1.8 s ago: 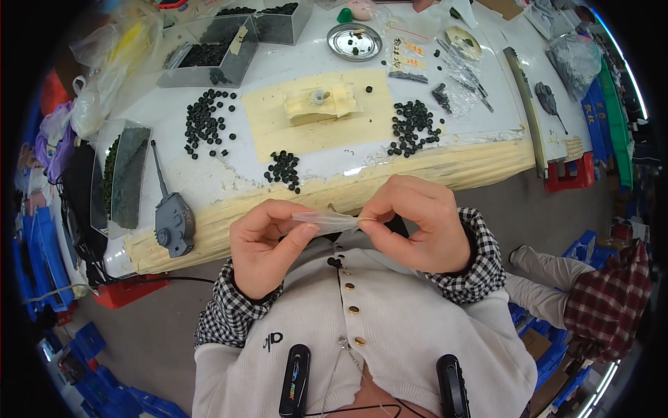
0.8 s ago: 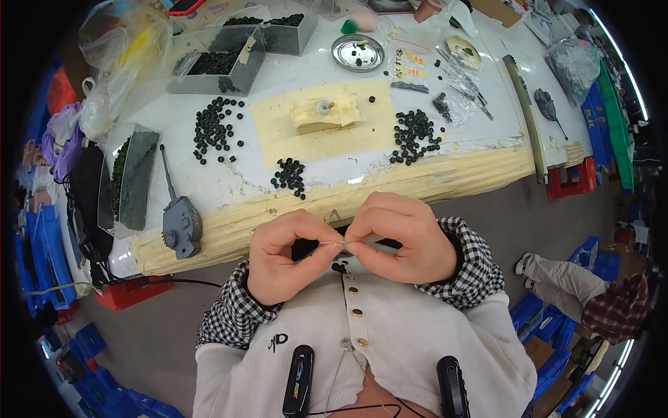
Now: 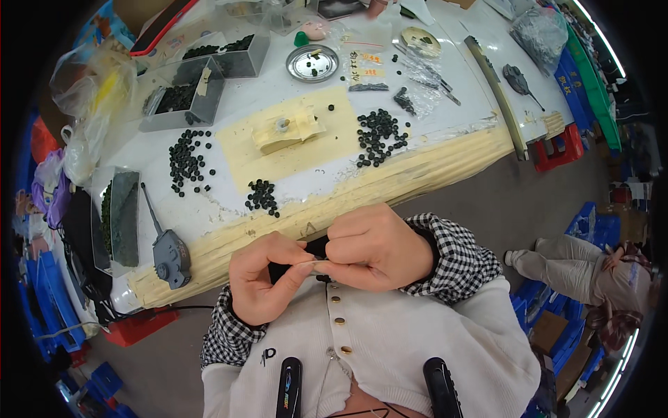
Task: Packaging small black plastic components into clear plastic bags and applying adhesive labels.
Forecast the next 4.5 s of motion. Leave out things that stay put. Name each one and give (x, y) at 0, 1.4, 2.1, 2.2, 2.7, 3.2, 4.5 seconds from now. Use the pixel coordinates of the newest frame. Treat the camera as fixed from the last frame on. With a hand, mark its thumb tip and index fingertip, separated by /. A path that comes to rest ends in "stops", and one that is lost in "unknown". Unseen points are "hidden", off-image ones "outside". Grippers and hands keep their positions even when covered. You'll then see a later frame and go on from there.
clear plastic bag of gray parts: (422, 68) (422, 68) (422, 68) (422, 68) (422, 68) (422, 68) (358, 216)
left hand: (306, 263)/(305, 260) (245, 259)/(240, 229) (249, 254)/(254, 241) (248, 253)/(253, 242) (246, 256)/(251, 245) (243, 257)/(248, 246) (348, 302)/(354, 278)
right hand: (327, 268)/(355, 261) outside outside outside outside outside (391, 241)/(400, 234)

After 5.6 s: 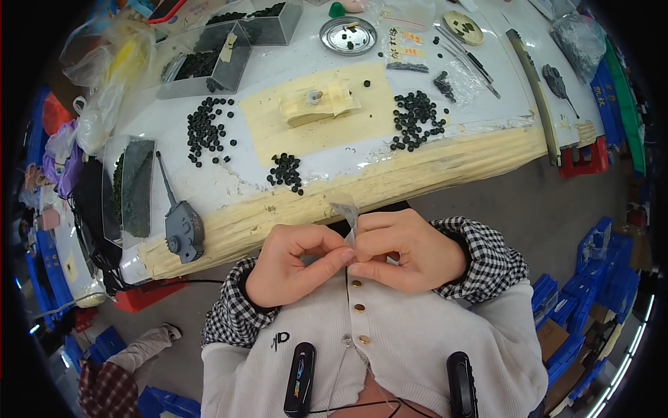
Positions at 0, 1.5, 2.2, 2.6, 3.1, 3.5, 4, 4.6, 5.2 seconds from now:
clear plastic bag of gray parts: (347, 222) (371, 192) (368, 193) (362, 192) (358, 191) (359, 191) (358, 196) (335, 181) (306, 172)
left hand: (345, 255)/(344, 255) (317, 208)/(326, 190) (313, 195)/(327, 181) (318, 199)/(327, 187) (318, 197)/(321, 181) (321, 200)/(316, 179) (321, 206)/(317, 184) (278, 203)/(282, 174) (257, 198)/(261, 170)
right hand: (357, 272)/(378, 267) (383, 208)/(360, 193) (374, 213)/(353, 198) (363, 208)/(346, 189) (356, 205)/(341, 189) (349, 201)/(340, 185) (353, 203)/(346, 193) (381, 145)/(374, 138) (386, 140)/(385, 135)

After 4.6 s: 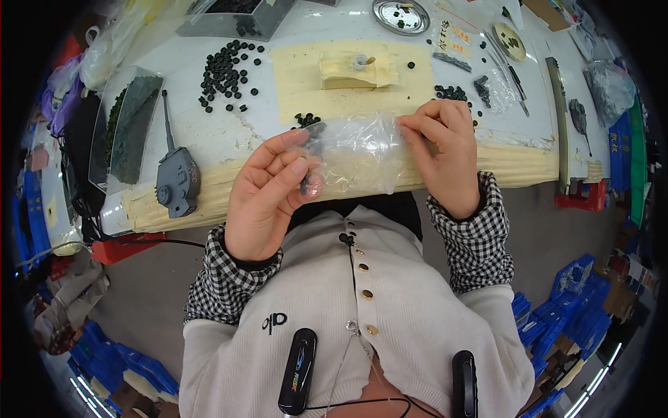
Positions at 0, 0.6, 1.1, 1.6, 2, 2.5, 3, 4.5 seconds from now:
clear plastic bag of gray parts: (353, 156) (323, 140) (380, 214) (379, 205) (379, 214) (385, 198) (383, 196) hidden
left hand: (294, 166)/(304, 135) (271, 156)/(279, 127) (329, 193)/(335, 176) (344, 211)/(348, 173) (363, 228)/(375, 202) (351, 199)/(352, 193) (349, 199)/(348, 193) (280, 184)/(267, 123)
right hand: (412, 129)/(407, 120) (419, 126)/(419, 120) (406, 222)/(403, 194) (415, 209)/(416, 200) (407, 212)/(412, 205) (414, 194)/(422, 194) (410, 195)/(417, 190) unknown

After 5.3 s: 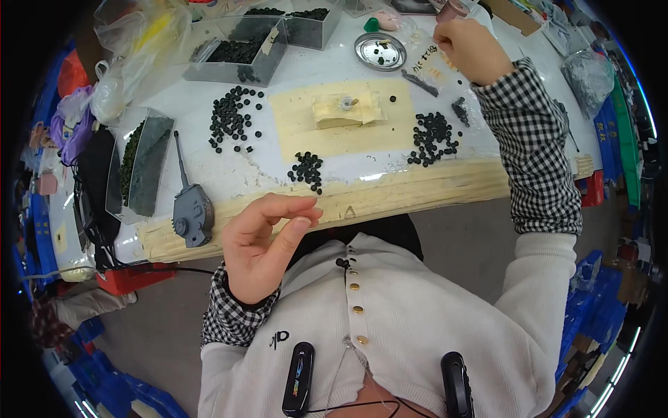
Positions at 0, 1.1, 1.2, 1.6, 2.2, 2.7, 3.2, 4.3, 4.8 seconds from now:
labeled zip bag with orange stickers: (430, 66) (357, 227) (358, 231) (370, 225) (369, 233) (366, 229) (376, 201) (370, 204) (365, 204)
left hand: (302, 219)/(307, 201) (362, 248)/(363, 251) (362, 244)/(363, 247) (361, 238)/(363, 229) (360, 232)/(368, 231) (357, 239)/(349, 246) (337, 211)/(340, 181) (342, 208)/(347, 180) (333, 206)/(340, 181)
right hand: (442, 38)/(443, 38) (376, 257)/(386, 256) (375, 258)/(385, 257) (377, 237)/(380, 231) (377, 241)/(380, 236) (389, 227)/(378, 225) (414, 206)/(387, 207) (371, 216)/(372, 202) (388, 213)/(385, 205)

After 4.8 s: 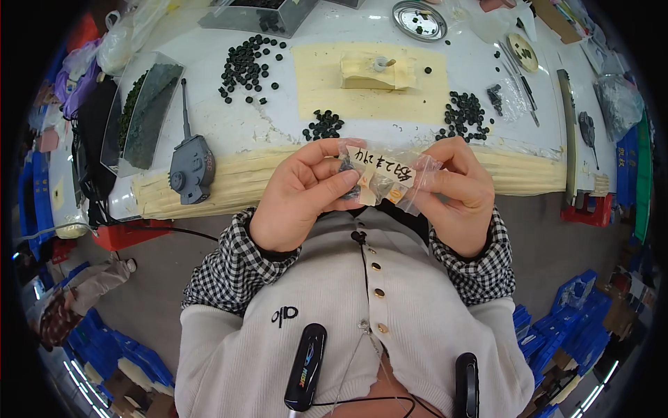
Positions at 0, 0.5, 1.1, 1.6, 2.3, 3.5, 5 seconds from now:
labeled zip bag with orange stickers: (386, 176) (369, 167) (347, 159) (388, 178) (379, 202) (373, 235) hidden
left hand: (351, 173)/(361, 147) (343, 167)/(355, 146) (317, 161)/(332, 144) (362, 190)/(364, 152) (348, 196)/(351, 184) (360, 233)/(361, 224) (148, 183)/(150, 165)
right hand: (409, 190)/(409, 180) (429, 165)/(423, 148) (443, 121)/(440, 108) (423, 186)/(425, 175) (419, 198)/(426, 192) (378, 233)/(391, 230) outside

